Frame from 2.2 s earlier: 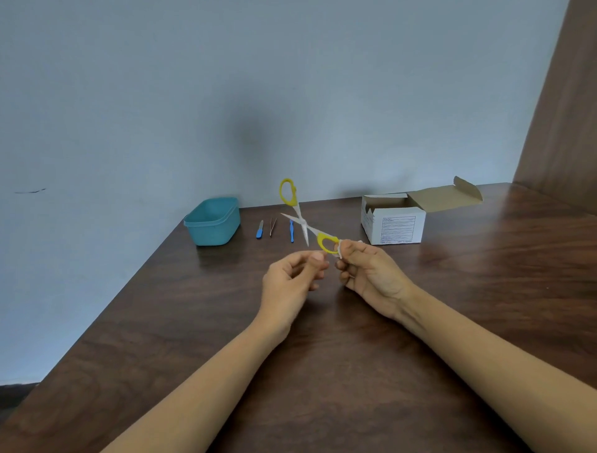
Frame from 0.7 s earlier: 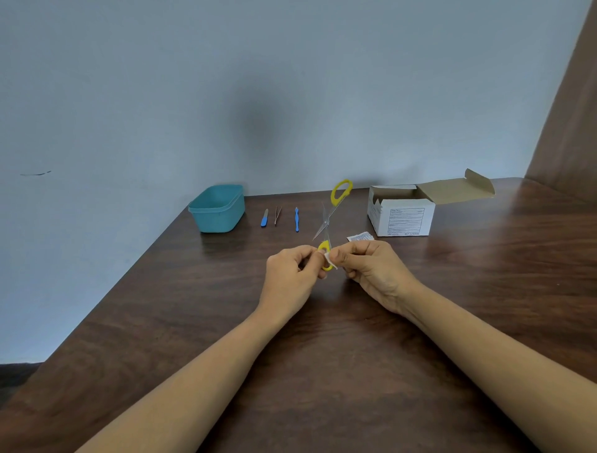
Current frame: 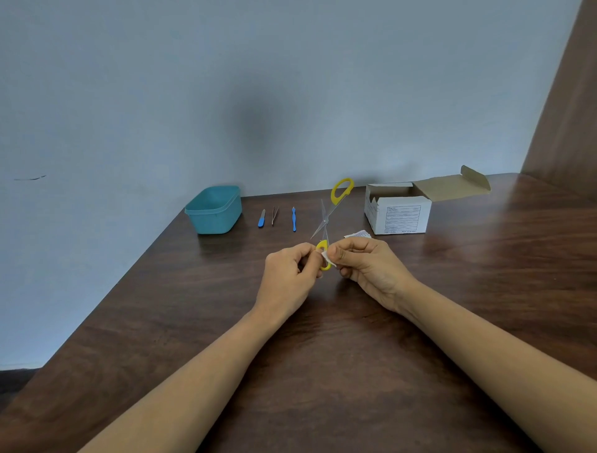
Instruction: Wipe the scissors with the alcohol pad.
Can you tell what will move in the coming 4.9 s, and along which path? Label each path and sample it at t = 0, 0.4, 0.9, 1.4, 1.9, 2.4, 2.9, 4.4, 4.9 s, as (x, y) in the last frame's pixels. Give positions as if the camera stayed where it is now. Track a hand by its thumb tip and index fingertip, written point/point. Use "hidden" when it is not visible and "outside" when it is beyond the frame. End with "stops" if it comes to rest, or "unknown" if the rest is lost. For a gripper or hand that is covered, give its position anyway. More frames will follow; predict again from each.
yellow-handled scissors: (326, 220) (333, 225) (331, 225) (338, 235) (340, 234) (338, 235) (345, 234) (348, 246) (348, 244)
small white alcohol pad: (327, 257) (332, 248) (329, 253) (331, 243) (332, 242) (330, 242) (339, 238) (369, 226) (370, 223)
left hand: (320, 249)/(326, 267) (326, 254)/(330, 271) (320, 252)/(325, 270) (327, 254)/(322, 278) (324, 246)/(313, 273) (322, 248)/(318, 271) (332, 253)/(327, 276) (337, 260)/(327, 284) (336, 259)/(328, 286)
right hand: (327, 251)/(326, 253) (331, 244)/(329, 247) (327, 249)/(327, 252) (333, 245)/(330, 247) (331, 245)/(332, 245) (329, 248)/(328, 248) (337, 238)/(340, 240) (365, 226)/(368, 226) (367, 222)/(368, 224)

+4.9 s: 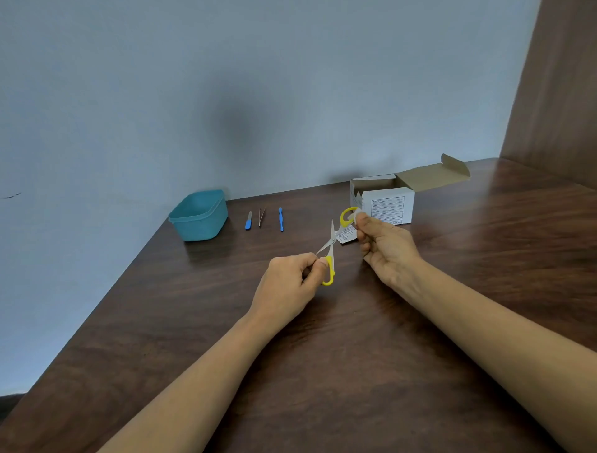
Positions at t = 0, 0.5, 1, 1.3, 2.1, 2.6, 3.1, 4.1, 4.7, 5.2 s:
yellow-handled scissors: (334, 240) (333, 239) (333, 233) (334, 232) (299, 218) (299, 229) (322, 241) (327, 248) stops
small white alcohol pad: (355, 218) (349, 219) (357, 207) (364, 208) (339, 224) (315, 252) (327, 235) (326, 234) stops
left hand: (323, 256)/(317, 284) (322, 255)/(313, 282) (320, 247)/(307, 278) (319, 248)/(308, 278) (283, 235)/(279, 266) (285, 232)/(289, 260) (306, 241)/(301, 265) (313, 246)/(305, 267) stops
right hand: (352, 217)/(353, 219) (344, 222)/(346, 220) (353, 210)/(354, 208) (363, 202)/(362, 210) (336, 225)/(336, 228) (312, 251)/(313, 255) (325, 235)/(321, 237) (318, 239)/(336, 229) (322, 238)/(335, 230) (324, 233)/(334, 228)

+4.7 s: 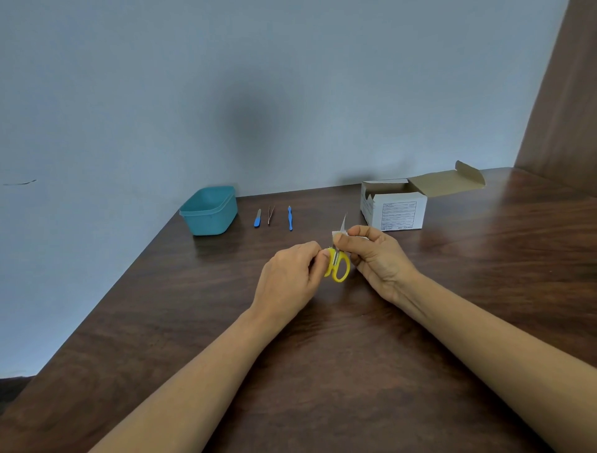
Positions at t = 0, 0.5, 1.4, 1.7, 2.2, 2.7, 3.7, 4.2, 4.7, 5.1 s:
yellow-handled scissors: (339, 251) (337, 249) (341, 254) (345, 254) (346, 253) (334, 241) (318, 230) (307, 227) (310, 229) (292, 224)
small white alcohol pad: (338, 235) (338, 232) (343, 231) (345, 228) (347, 226) (370, 215) (328, 247) (318, 248) (311, 264) (322, 246)
left hand: (327, 249)/(316, 269) (324, 247)/(316, 269) (328, 253)/(317, 272) (331, 252)/(320, 274) (332, 251)/(321, 274) (320, 242)/(312, 269) (301, 232)/(300, 259) (293, 231)/(300, 259) (295, 232)/(302, 263) (276, 222)/(281, 250)
right hand: (333, 239)/(346, 231) (335, 234)/(344, 229) (343, 226)/(337, 231) (343, 224)/(340, 229) (345, 221)/(343, 226) (372, 209)/(372, 214) (326, 242)/(325, 247) (318, 248)/(313, 249) (308, 264)/(308, 258) (323, 246)/(322, 249)

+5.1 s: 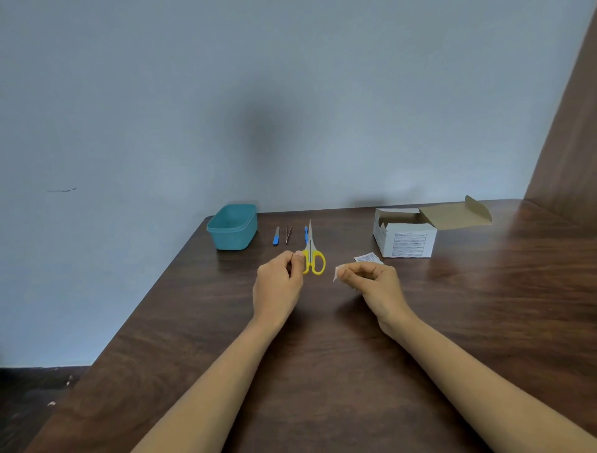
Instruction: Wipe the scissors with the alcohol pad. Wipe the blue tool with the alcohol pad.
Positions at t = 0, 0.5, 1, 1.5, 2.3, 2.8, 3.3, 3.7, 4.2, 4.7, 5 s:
yellow-handled scissors: (312, 249) (256, 230) (220, 207) (232, 225) hidden hidden hidden hidden hidden hidden hidden
small white alcohol pad: (338, 272) (325, 254) (314, 241) (312, 243) (310, 246) (321, 234) (331, 235) (335, 236) (352, 257) (352, 259) (353, 253)
long blue tool with metal tip: (306, 235) (306, 235) (306, 235) (306, 235) (306, 235) (306, 235) (306, 229) (315, 229) (336, 265) (347, 277) (346, 273)
left hand: (297, 247)/(301, 273) (239, 222)/(239, 246) (206, 200)/(200, 213) (215, 223)/(217, 223) (229, 223)/(225, 218) (273, 195)/(264, 202) (298, 235)/(295, 236) (308, 239)/(306, 250) (326, 279)/(325, 289) (339, 285)/(333, 295) (336, 283)/(332, 295)
right hand: (338, 272)/(338, 274) (324, 249)/(324, 256) (313, 235)/(313, 243) (313, 238)/(312, 244) (310, 239)/(310, 244) (322, 229)/(320, 233) (335, 235)/(338, 231) (336, 239)/(338, 235) (349, 256)/(357, 260) (352, 262)/(354, 256) (357, 260)/(353, 253)

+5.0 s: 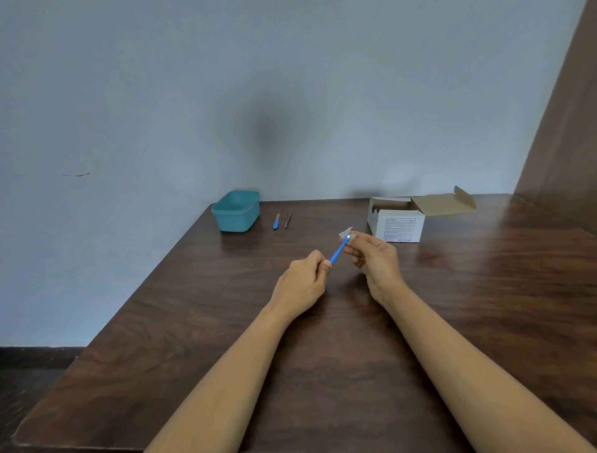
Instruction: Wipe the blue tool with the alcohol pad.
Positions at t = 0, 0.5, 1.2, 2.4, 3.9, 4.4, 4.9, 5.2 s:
right hand: (349, 240)/(346, 233) (347, 237)/(347, 233) (348, 238)/(345, 236) (350, 237)/(344, 235) (347, 233)/(345, 236) (354, 228)/(354, 232) (344, 235)/(342, 237) (342, 237)/(340, 237)

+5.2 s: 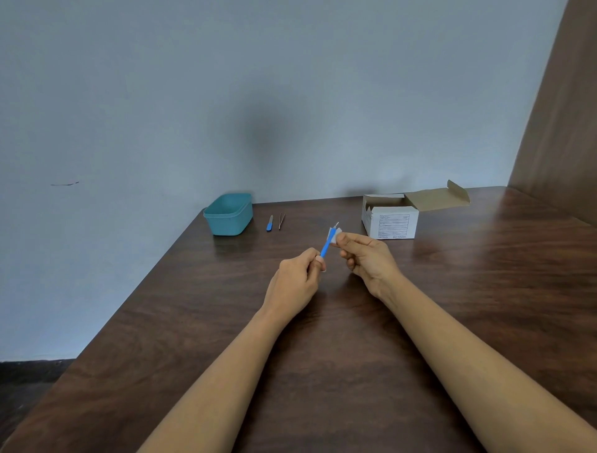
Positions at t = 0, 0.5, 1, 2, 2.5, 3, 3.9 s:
right hand: (335, 236)/(332, 236) (332, 239)/(329, 239) (333, 238)/(327, 239) (331, 238)/(331, 237) (335, 235)/(361, 237) (335, 235)/(356, 235) (333, 238)/(326, 230)

